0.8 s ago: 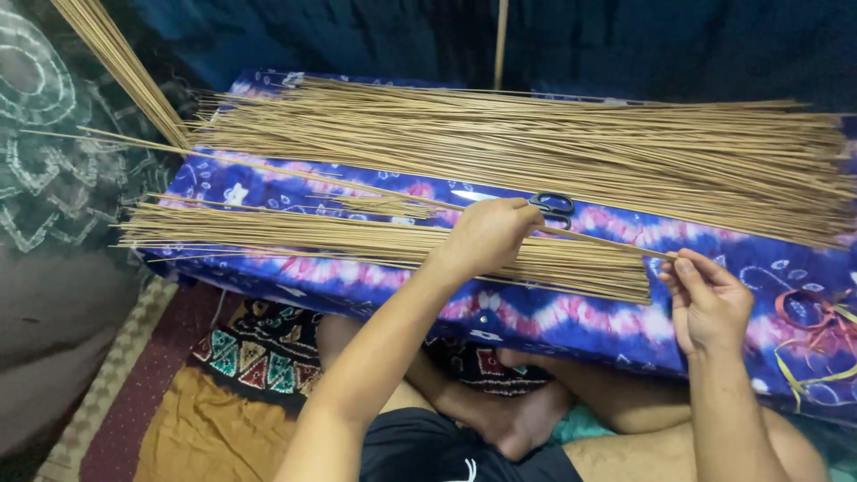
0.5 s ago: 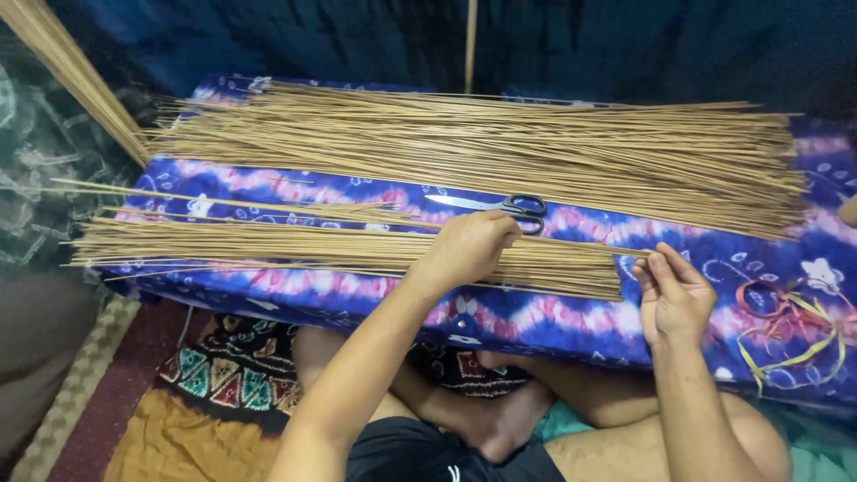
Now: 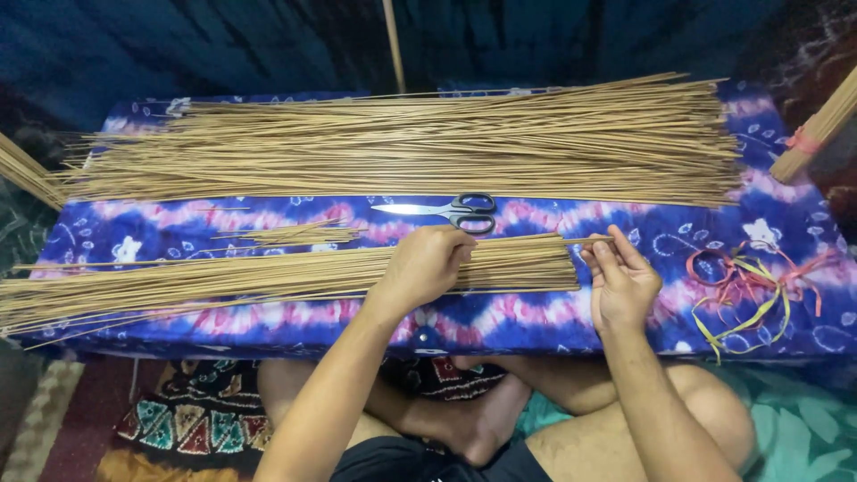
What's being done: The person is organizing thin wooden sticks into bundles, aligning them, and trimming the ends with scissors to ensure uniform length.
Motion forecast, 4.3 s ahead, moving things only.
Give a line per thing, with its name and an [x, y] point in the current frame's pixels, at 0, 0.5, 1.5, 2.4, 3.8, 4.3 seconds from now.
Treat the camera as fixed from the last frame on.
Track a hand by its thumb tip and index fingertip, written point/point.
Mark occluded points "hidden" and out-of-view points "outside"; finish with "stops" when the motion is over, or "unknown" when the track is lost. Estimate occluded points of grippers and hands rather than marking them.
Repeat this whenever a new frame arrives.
single thin wooden stick: [315, 254] [316, 254] [382, 268] [455, 282] [610, 366] [610, 358]
left hand: [462, 252]/[468, 257] [464, 254]/[469, 258] [417, 271]/[414, 272] [447, 279]/[438, 281] [460, 287]/[454, 284] [422, 273]/[418, 267]
right hand: [601, 247]/[617, 228] [597, 252]/[620, 226] [557, 281]/[547, 275] [499, 302]/[492, 290] [504, 315]/[494, 303] [554, 320]/[535, 311]

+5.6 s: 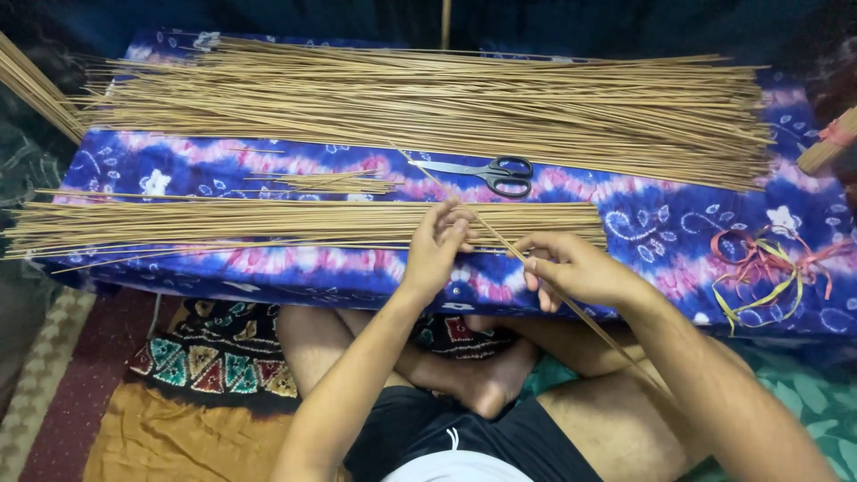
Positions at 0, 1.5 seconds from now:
single thin wooden stick: [589, 323] [527, 320]
left hand: [462, 225]/[455, 202] [449, 234]/[459, 219]
right hand: [534, 262]/[513, 255] [507, 200]/[515, 187]

